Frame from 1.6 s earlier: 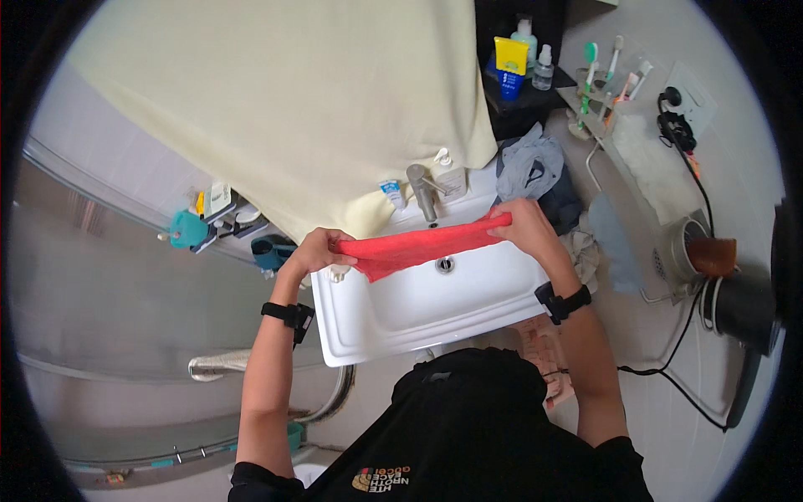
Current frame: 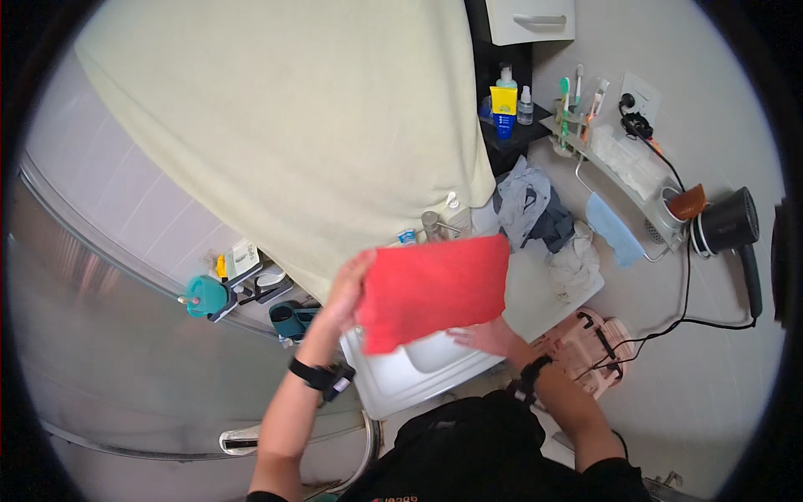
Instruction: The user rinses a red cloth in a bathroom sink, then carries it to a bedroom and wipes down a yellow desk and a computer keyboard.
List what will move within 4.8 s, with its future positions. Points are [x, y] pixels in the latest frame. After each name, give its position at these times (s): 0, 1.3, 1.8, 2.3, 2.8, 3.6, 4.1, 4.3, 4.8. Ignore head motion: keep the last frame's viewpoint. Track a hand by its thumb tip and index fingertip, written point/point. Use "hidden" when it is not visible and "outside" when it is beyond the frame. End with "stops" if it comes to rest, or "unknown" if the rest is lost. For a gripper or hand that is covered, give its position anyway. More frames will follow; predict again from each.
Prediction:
red cloth: [434, 289] [456, 333] [448, 319] [459, 330] [468, 337] [465, 343] [460, 350] [457, 350] [433, 326]
left hand: [376, 248]/[388, 254] [423, 333]/[427, 339] [435, 356]/[439, 369] [440, 342]/[440, 349] [451, 341]/[431, 339] [451, 354]/[434, 353] [446, 350]/[437, 364] [442, 347]/[433, 364] [425, 319]/[416, 332]
right hand: [486, 296]/[458, 298] [467, 316]/[463, 321] [472, 331]/[473, 323] [484, 317]/[474, 322] [474, 326]/[480, 328] [477, 342]/[491, 328] [473, 339]/[487, 330] [468, 331]/[476, 325] [460, 318]/[465, 305]

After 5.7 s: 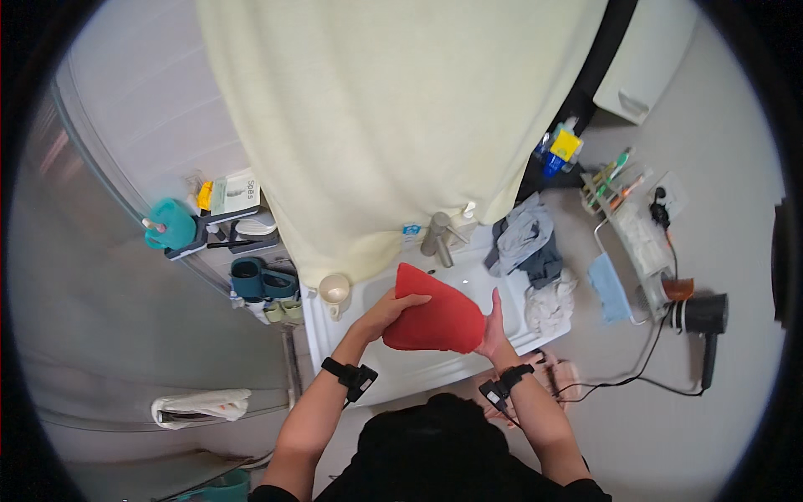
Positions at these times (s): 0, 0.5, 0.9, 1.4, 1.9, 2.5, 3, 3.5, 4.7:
red cloth: [437, 316] [458, 277] [463, 272] [478, 268] [493, 279] [473, 261] [506, 248] [522, 270] [441, 255]
left hand: [429, 293]/[431, 287] [453, 224]/[435, 227] [440, 231]/[428, 242] [427, 264]/[432, 252] [455, 312]/[481, 238] [462, 304]/[442, 218] [477, 262]/[467, 205] [518, 218]/[543, 209] [432, 256]/[422, 251]
right hand: [499, 284]/[452, 294] [511, 286]/[460, 261] [505, 265]/[475, 256] [507, 254]/[495, 242] [530, 270]/[522, 278] [507, 246]/[478, 243] [534, 222]/[516, 212] [556, 200]/[486, 215] [449, 270]/[452, 239]

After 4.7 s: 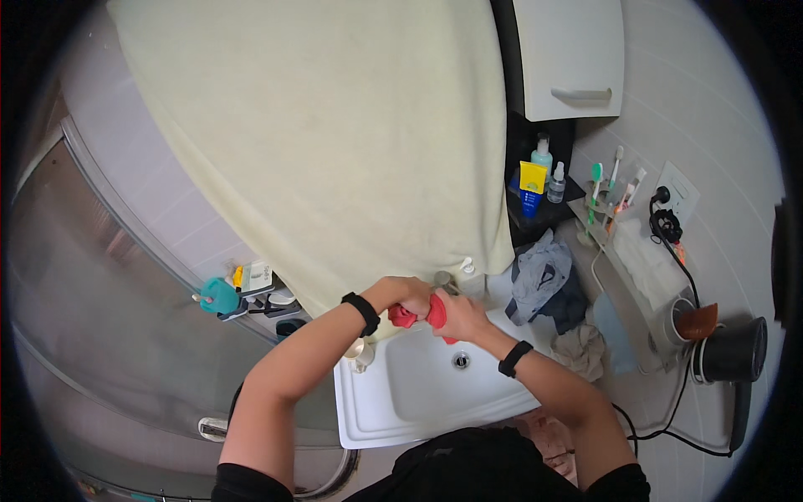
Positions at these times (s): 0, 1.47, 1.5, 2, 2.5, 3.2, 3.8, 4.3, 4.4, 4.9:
red cloth: [429, 312] [429, 342] [432, 340] [437, 327] [410, 339] [423, 330] [429, 334] [413, 337] [416, 339] [428, 332]
left hand: [416, 315]/[411, 310] [434, 306]/[430, 303] [437, 304]/[433, 302] [427, 287]/[432, 288] [340, 325]/[376, 304] [409, 287]/[413, 305] [395, 272]/[429, 276] [396, 304]/[391, 315] [415, 297]/[401, 314] [425, 290]/[419, 307]
right hand: [440, 326]/[443, 296] [423, 367]/[423, 359] [424, 366]/[425, 356] [442, 338]/[437, 339] [441, 351]/[413, 366] [415, 347]/[422, 334] [435, 355]/[429, 355] [427, 353]/[414, 354] [418, 358]/[415, 355] [424, 348]/[426, 339]

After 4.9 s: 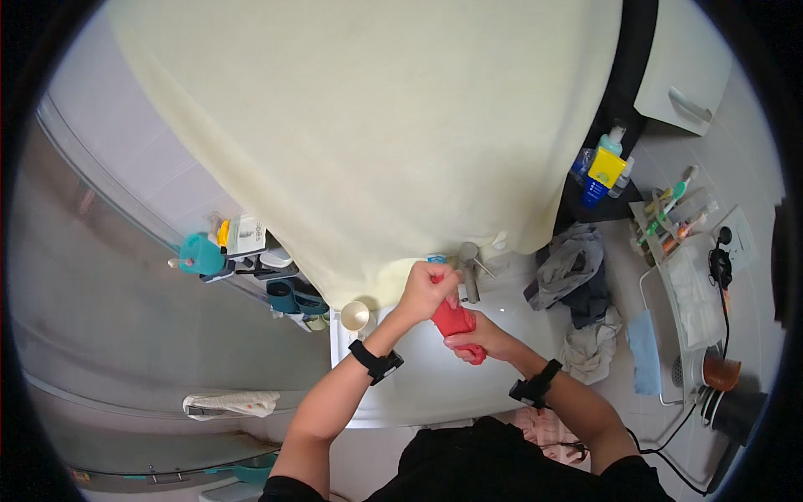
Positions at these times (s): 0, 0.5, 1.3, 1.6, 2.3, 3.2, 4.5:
red cloth: [453, 321] [462, 302] [442, 305] [435, 312] [417, 362] [451, 323] [447, 352]
left hand: [455, 271]/[446, 292] [466, 259]/[455, 281] [421, 268]/[428, 280] [422, 270]/[425, 286] [365, 356]/[368, 356] [453, 282]/[448, 302] [458, 314]/[453, 332]
right hand: [447, 340]/[448, 327] [449, 317]/[457, 304] [434, 312]/[446, 302] [431, 321]/[443, 308] [452, 382]/[430, 376] [437, 332]/[444, 329] [440, 365]/[446, 362]

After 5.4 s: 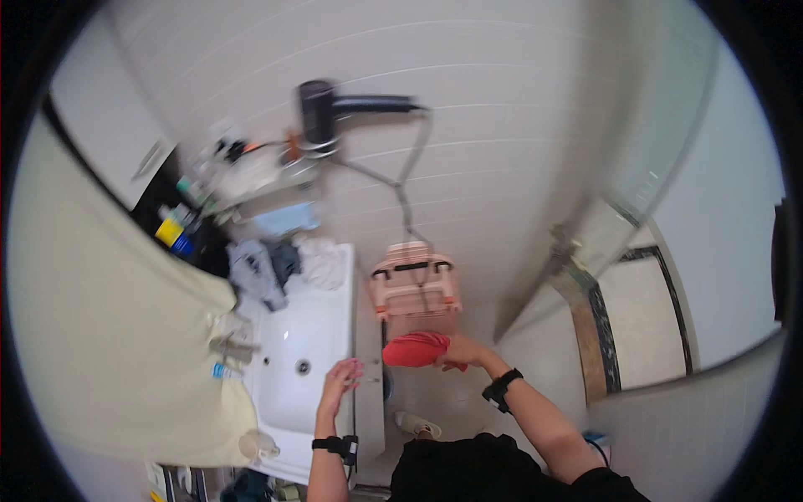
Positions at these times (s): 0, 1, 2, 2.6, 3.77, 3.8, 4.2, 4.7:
red cloth: [419, 349] [679, 325] [745, 241] [760, 259] hidden hidden hidden hidden
left hand: [351, 361]/[356, 357] [692, 302]/[691, 312] [747, 231]/[745, 230] [761, 253]/[765, 253] unknown

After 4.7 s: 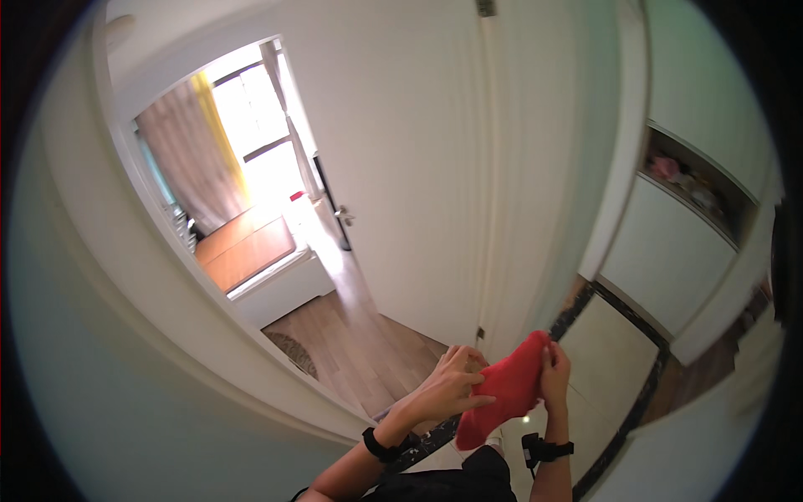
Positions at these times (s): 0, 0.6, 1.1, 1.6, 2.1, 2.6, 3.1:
red cloth: [506, 388] [409, 285] [362, 250] [326, 265] [258, 251] [224, 269] [184, 277]
left hand: [491, 395]/[480, 382] [388, 292]/[380, 302] [368, 267]/[368, 267] [305, 239]/[306, 242] [245, 240]/[245, 244] [207, 266]/[211, 267] [173, 278]/[168, 287]
right hand: [546, 345]/[541, 341] [420, 242]/[416, 247] [354, 215]/[353, 217] [350, 267]/[348, 275] [273, 232]/[265, 251] [227, 255]/[227, 262] [188, 265]/[185, 263]

